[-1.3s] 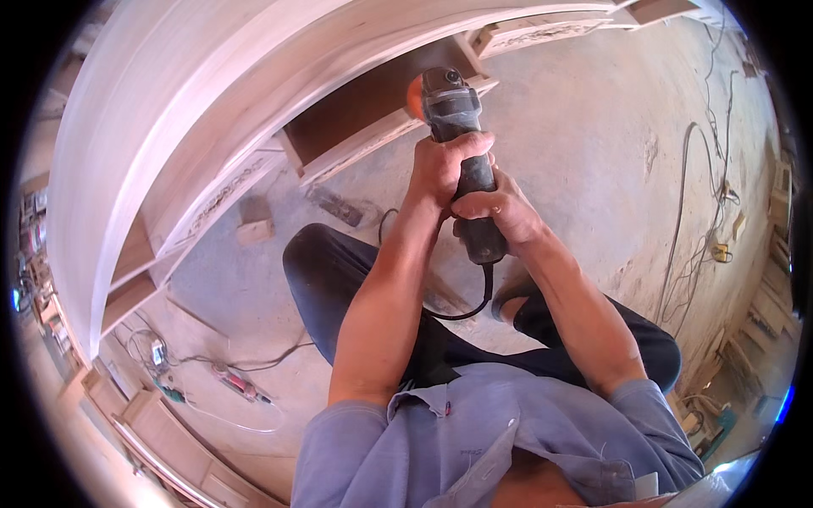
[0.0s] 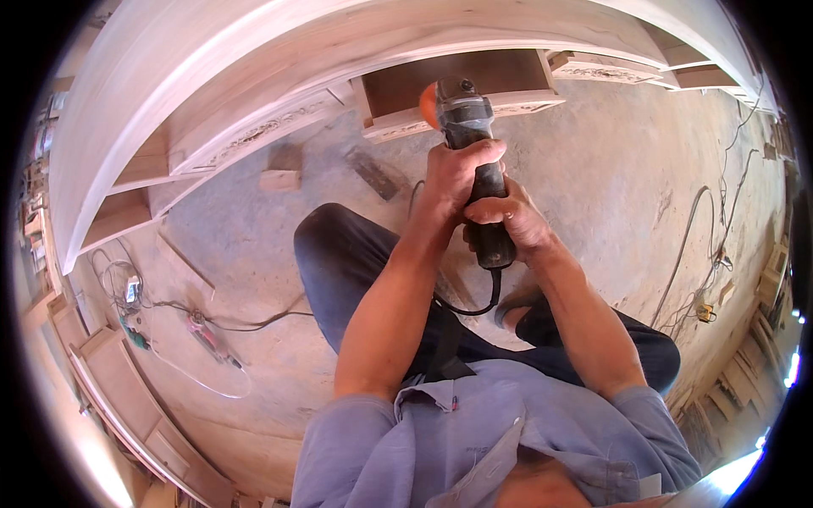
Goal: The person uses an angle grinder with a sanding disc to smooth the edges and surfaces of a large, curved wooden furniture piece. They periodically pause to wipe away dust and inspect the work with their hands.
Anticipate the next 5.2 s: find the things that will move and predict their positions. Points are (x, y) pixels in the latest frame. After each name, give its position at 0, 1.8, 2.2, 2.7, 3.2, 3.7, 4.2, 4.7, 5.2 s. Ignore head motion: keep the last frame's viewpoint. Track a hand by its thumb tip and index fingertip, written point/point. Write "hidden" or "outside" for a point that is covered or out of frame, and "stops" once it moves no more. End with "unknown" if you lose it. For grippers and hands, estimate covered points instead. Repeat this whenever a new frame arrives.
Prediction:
angle grinder with orange sanding disc: (475, 159) (542, 149) (503, 150) (376, 199) (485, 145) (639, 179) (615, 170) (596, 181) (612, 191)
wide wooden drawer with carved front: (429, 114) (429, 114) (429, 114) (429, 114) (429, 114) (450, 81) (449, 63) stops
left hand: (489, 145)/(491, 155) (557, 144)/(552, 147) (522, 145)/(520, 150) (367, 193)/(386, 183) (450, 160)/(484, 147) (419, 84)/(425, 81) (413, 64)/(419, 62) (440, 71)/(439, 60) (455, 64)/(441, 54)
right hand: (471, 209)/(469, 193) (537, 194)/(531, 178) (502, 204)/(497, 184) (401, 257)/(380, 214) (505, 240)/(475, 197) (628, 204)/(617, 165) (602, 194)/(593, 173) (585, 199)/(572, 183) (607, 194)/(600, 185)

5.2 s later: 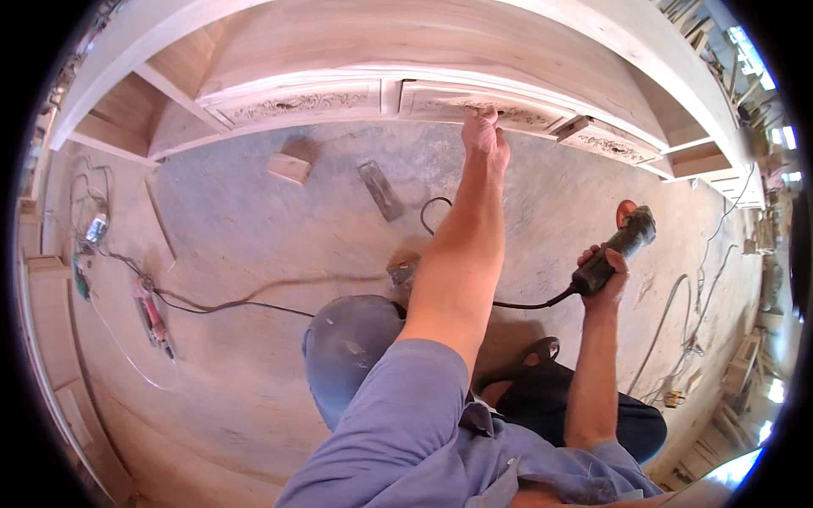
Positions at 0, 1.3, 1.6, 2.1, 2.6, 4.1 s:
angle grinder with orange sanding disc: (615, 249) (589, 257) (585, 263) (568, 284) stops
left hand: (492, 108)/(480, 97) (474, 20)/outside outside outside outside outside
right hand: (609, 252)/(602, 246) (575, 288)/(596, 270) (576, 291)/(596, 267) (619, 64)/(667, 42) (616, 25)/outside (505, 195)/(532, 190)

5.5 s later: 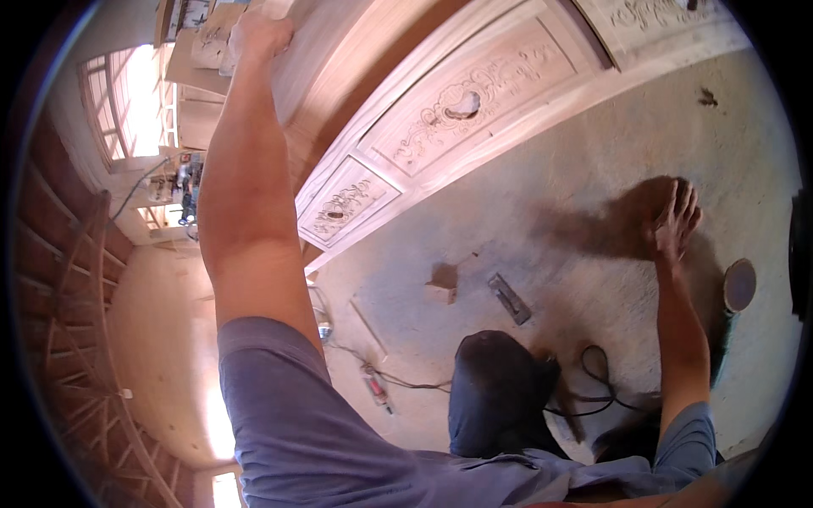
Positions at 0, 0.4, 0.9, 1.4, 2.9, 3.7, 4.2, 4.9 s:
angle grinder with orange sanding disc: (729, 317) (729, 317) (729, 317) (729, 317) (729, 317) (729, 317) (762, 271) (676, 316)
wide wooden drawer with carved front: (465, 102) (465, 102) (465, 102) (465, 102) (534, 107) (536, 200) stops
left hand: (281, 30)/(272, 32) (280, 31)/(273, 16) (273, 38)/(271, 21) (279, 89)/(273, 53) (481, 102)/(488, 109) (558, 202)/(550, 208) (716, 284)/(718, 291) (643, 252)/(719, 276)
right hand: (650, 207)/(676, 180) (649, 208)/(681, 181) (648, 202)/(679, 173) (594, 157)/(611, 142) (655, 194)/(649, 187) (781, 222)/(789, 215) (747, 320)/(747, 319) (646, 435)/(668, 333)

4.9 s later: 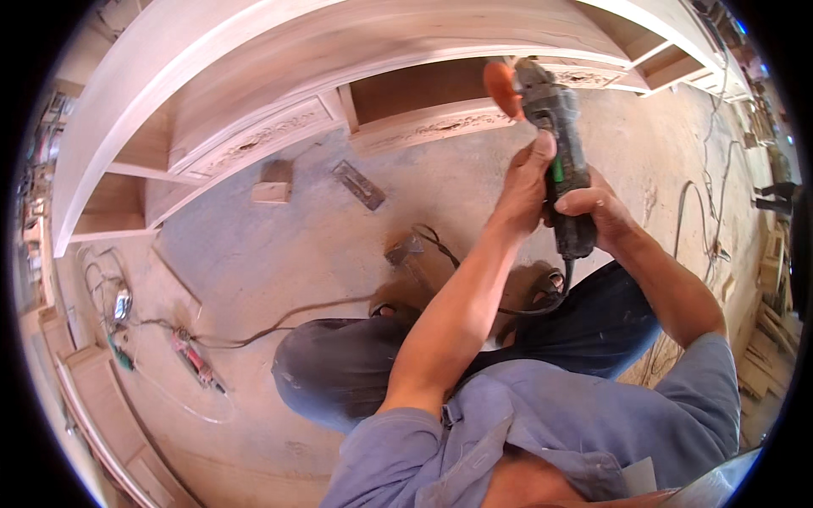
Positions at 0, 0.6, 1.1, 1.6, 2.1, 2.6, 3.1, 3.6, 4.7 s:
angle grinder with orange sanding disc: (559, 159) (458, 155) (429, 174) (536, 161) (526, 164) (504, 166) (497, 167) (455, 175) (467, 172)
left hand: (543, 133)/(569, 154) (435, 128)/(472, 137) (445, 155)/(453, 158) (551, 155)/(552, 164) (544, 151)/(548, 158) (530, 150)/(531, 155) (517, 154)/(512, 156) (471, 159)/(476, 165) (485, 153)/(491, 162)
right hand: (569, 201)/(549, 176) (468, 200)/(455, 182) (446, 216)/(436, 209) (536, 199)/(530, 194) (533, 197)/(518, 180) (520, 199)/(507, 174) (507, 203)/(496, 176) (464, 215)/(453, 196) (469, 206)/(462, 194)

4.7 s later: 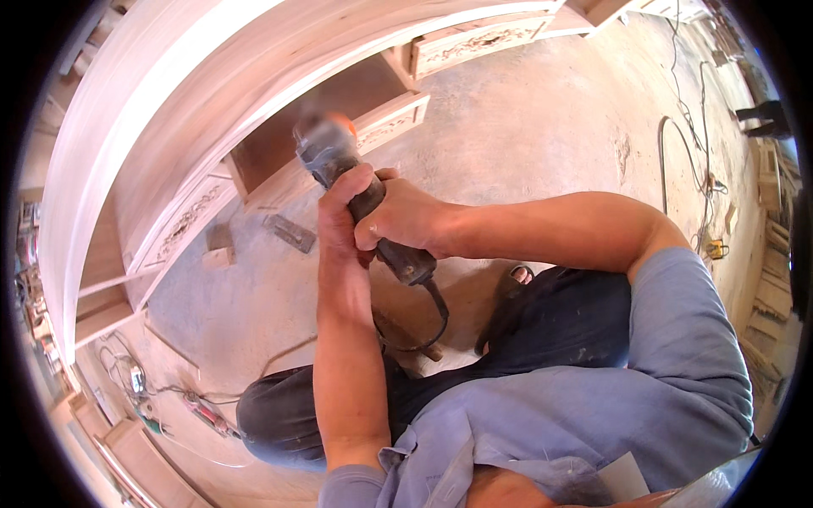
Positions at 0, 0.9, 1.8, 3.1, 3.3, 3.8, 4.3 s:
angle grinder with orange sanding disc: (358, 193) (443, 152) (407, 164) (300, 232) (338, 203) (476, 137) (439, 150)
left hand: (362, 169)/(383, 172) (448, 134)/(459, 140) (420, 145)/(433, 150) (296, 210)/(319, 204) (340, 181)/(363, 183) (488, 118)/(496, 128) (451, 125)/(459, 134)
right hand: (360, 237)/(358, 220) (433, 196)/(430, 170) (405, 207)/(407, 178) (306, 275)/(304, 241) (343, 251)/(343, 215) (464, 171)/(467, 158) (431, 186)/(430, 172)

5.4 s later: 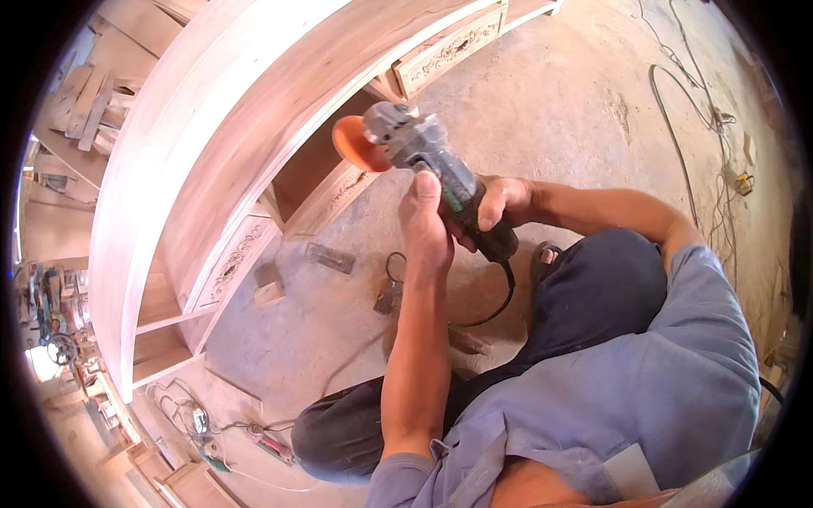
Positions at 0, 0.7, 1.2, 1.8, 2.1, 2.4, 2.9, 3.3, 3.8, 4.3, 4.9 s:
angle grinder with orange sanding disc: (442, 175) (504, 158) (490, 146) (488, 149) (486, 149) (486, 153) (485, 151) (484, 151) (485, 151) (486, 157) (545, 147)
wide wooden drawer with carved front: (330, 188) (330, 188) (330, 188) (330, 188) (330, 188) (330, 188) (330, 188) (330, 188) (330, 188) (330, 188) (337, 158)
left hand: (412, 175)/(449, 171) (508, 143)/(510, 159) (487, 124)/(488, 137) (481, 126)/(483, 137) (480, 125)/(484, 137) (482, 129)/(480, 140) (481, 130)/(480, 142) (482, 126)/(479, 139) (480, 129)/(480, 141) (473, 142)/(478, 152) (310, 173)/(317, 164)
right hand: (487, 226)/(453, 232) (527, 181)/(496, 186) (499, 141)/(490, 164) (496, 139)/(487, 158) (495, 141)/(489, 161) (489, 144)/(481, 161) (487, 139)/(484, 164) (485, 141)/(481, 165) (488, 141)/(485, 163) (498, 150)/(485, 169) (567, 161)/(535, 165)

